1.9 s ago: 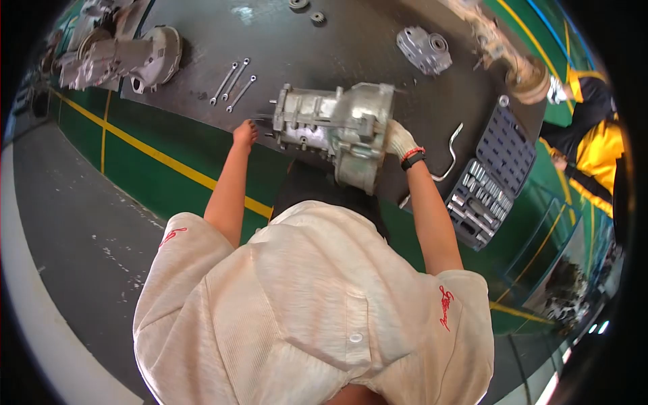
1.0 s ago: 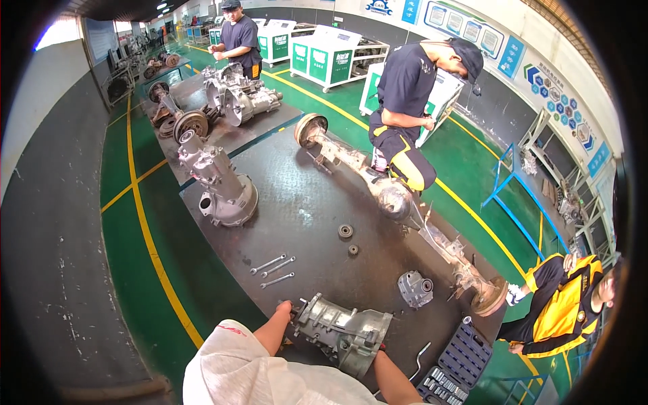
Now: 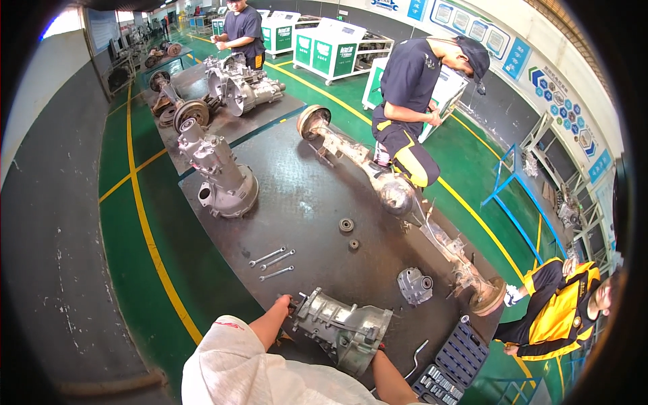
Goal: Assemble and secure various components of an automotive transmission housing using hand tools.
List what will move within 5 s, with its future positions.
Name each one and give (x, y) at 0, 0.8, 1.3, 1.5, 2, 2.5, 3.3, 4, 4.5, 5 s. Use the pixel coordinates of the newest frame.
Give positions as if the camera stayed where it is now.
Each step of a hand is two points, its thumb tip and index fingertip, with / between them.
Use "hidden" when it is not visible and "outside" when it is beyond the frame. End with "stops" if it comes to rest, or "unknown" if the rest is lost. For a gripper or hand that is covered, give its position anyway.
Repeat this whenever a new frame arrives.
large metal transmission housing with shaft: (341, 326) (348, 322) (379, 327) (400, 329) (401, 332) (383, 333) stops
left hand: (290, 295)/(292, 298) (303, 265)/(304, 271) (350, 278)/(344, 284) (378, 294)/(374, 296) (398, 298)/(393, 301) (396, 290)/(390, 293) (401, 293)/(400, 297) (367, 322)/(369, 309) (286, 337)/(283, 340) (262, 338)/(262, 333)

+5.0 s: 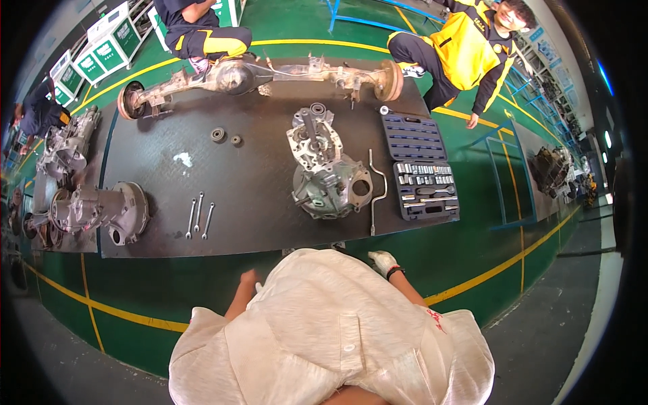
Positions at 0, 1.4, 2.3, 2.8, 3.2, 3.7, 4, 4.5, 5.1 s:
small silver extension housing cover: (318, 113) (318, 113) (318, 113) (311, 127) (349, 103) (317, 83) (299, 97) (322, 111) (323, 139)
left hand: (261, 279)/(258, 275) (254, 269)/(258, 273) (273, 278)/(277, 283) (329, 341)/(330, 341) (286, 292)/(289, 296) (255, 189)/(253, 188) (294, 139)/(261, 102) (294, 149)/(297, 144) (293, 146)/(306, 143)
right hand: (369, 253)/(370, 254) (366, 259)/(367, 262) (338, 136)/(343, 118) (312, 124)/(312, 112) (357, 97)/(355, 78) (331, 66)/(317, 44) (322, 85)/(291, 61) (307, 95)/(329, 72) (299, 128)/(312, 109)

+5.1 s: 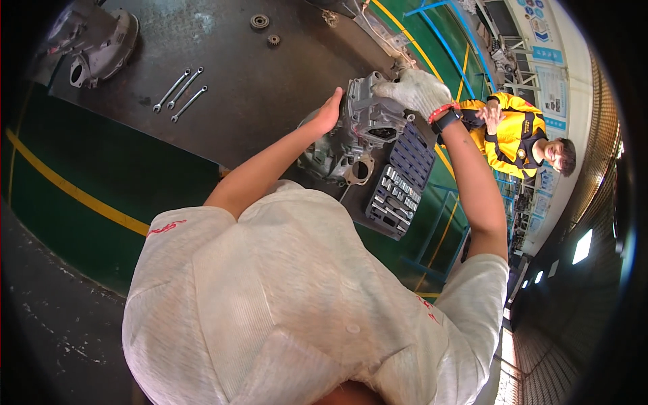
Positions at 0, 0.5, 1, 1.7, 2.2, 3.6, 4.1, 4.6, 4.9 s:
small silver extension housing cover: (373, 109) (376, 106) (371, 113) (379, 102) (389, 123) (369, 100) (375, 101) (371, 101) (370, 103)
small shiny gear: (410, 116) (410, 116) (410, 116) (410, 116) (410, 116) (410, 116) (404, 112) (395, 99) (400, 105)
left hand: (336, 90)/(344, 96) (360, 67)/(362, 67) (361, 71)/(361, 72) (387, 49)/(398, 59) (408, 96)/(405, 94) (392, 78)/(372, 54) (393, 83)/(379, 68) stops
right hand: (381, 93)/(398, 85) (380, 90)/(384, 81) (378, 88)/(382, 80) (392, 79)/(390, 71) (395, 111)/(407, 101) (419, 137)/(413, 135) (400, 115)/(404, 113) (389, 101)/(397, 101) (405, 125)/(412, 124)

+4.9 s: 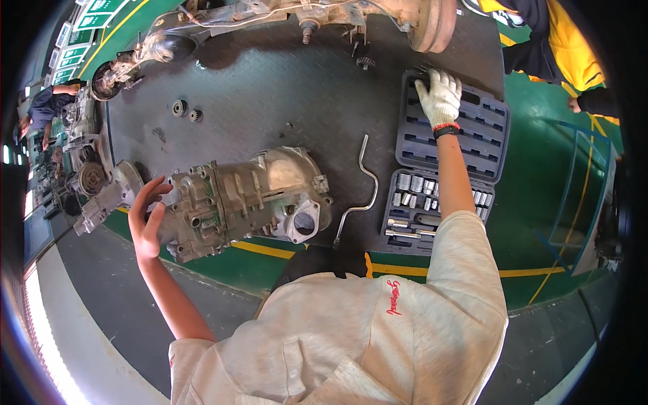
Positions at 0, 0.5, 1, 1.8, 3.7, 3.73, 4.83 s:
bunch of dark bolts: (425, 70) (425, 70) (415, 68) (418, 68) hidden hidden (257, 280)
left hand: (162, 206)/(160, 179) (157, 207)/(155, 180) (160, 211)/(157, 182) (166, 204)/(165, 182) (276, 310)/(270, 291) (283, 313)/(281, 295) (255, 285)/(254, 281)
right hand: (419, 82)/(434, 72) (409, 94)/(420, 78) (420, 77)/(422, 54) (424, 67)/(417, 57) (318, 244)/(313, 229) (313, 249)/(308, 233) (276, 255)/(269, 249)

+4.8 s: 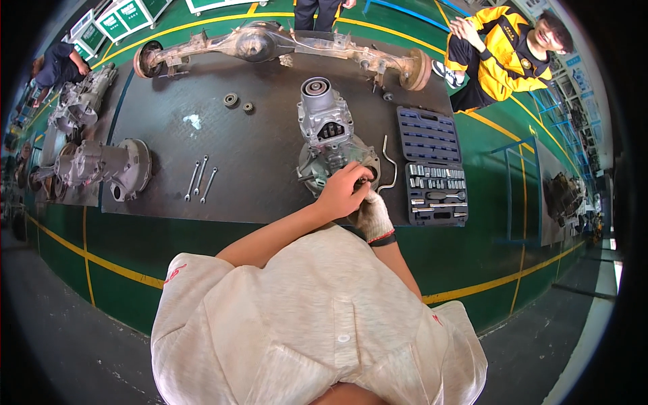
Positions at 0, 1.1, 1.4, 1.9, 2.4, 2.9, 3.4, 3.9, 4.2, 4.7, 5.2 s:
bunch of dark bolts: (361, 188) (348, 192) (339, 199) (348, 195) (348, 197) (348, 197) (338, 193) (332, 195) (335, 194) (348, 189) (347, 181)
dark steel bolt: hidden (343, 185) (332, 190) (295, 123) (305, 127) (309, 128) hidden hidden hidden hidden hidden
dark steel bolt: hidden hidden hidden hidden hidden hidden hidden (324, 188) (290, 142) (296, 99) (301, 101)
left hand: (366, 185)/(368, 178) (340, 194)/(340, 184) (331, 204)/(335, 189) (299, 128)/(295, 120) (307, 131)/(302, 120) (299, 141)/(308, 124) (327, 199)/(329, 178) (322, 193)/(321, 182) (288, 144)/(290, 141) (294, 97)/(293, 99) (302, 101)/(299, 103)
right hand: (361, 184)/(353, 181) (354, 186)/(353, 180) (343, 193)/(343, 188) (348, 187)/(346, 181) (349, 186)/(347, 181) (348, 184)/(344, 181) (347, 180)/(335, 172) (341, 182)/(328, 176) (343, 179)/(330, 177) (358, 176)/(344, 173) (354, 167)/(343, 164)

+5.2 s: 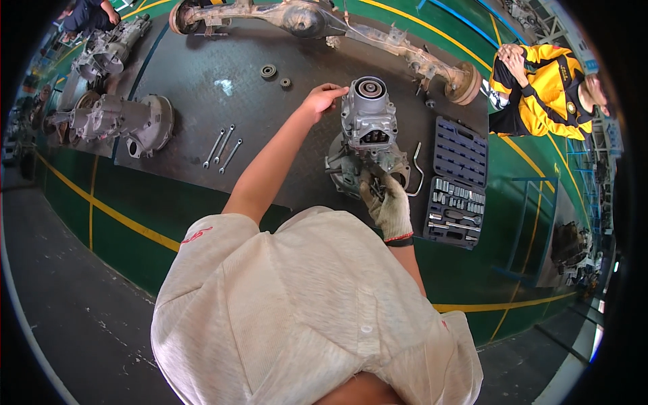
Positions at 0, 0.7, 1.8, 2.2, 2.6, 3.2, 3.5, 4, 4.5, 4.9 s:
bunch of dark bolts: (377, 187) (368, 192) (413, 157) (417, 138) hidden hidden hidden hidden (410, 103) (419, 126)
dark steel bolt: hidden hidden (409, 133) (411, 123) (405, 126) (396, 131) (394, 132) (395, 135) (396, 136) hidden
dark steel bolt: hidden hidden hidden hidden (404, 96) (383, 95) (383, 96) (380, 93) (381, 97) hidden
left hand: (347, 92)/(344, 93) (360, 199)/(373, 180) (410, 141)/(413, 135) (411, 128)/(412, 120) (404, 127)/(405, 116) (385, 139)/(394, 128) (385, 140)/(393, 131) (386, 142)/(393, 133) (386, 143)/(393, 135) (417, 131)/(419, 115)
right hand: (388, 175)/(377, 170) (384, 180)/(373, 169) (417, 147)/(408, 145) (418, 120)/(412, 118) (413, 99)/(408, 92) (388, 91)/(385, 87) (390, 93)/(385, 87) (386, 96)/(378, 89) (409, 90)/(396, 89) (428, 105)/(405, 105)

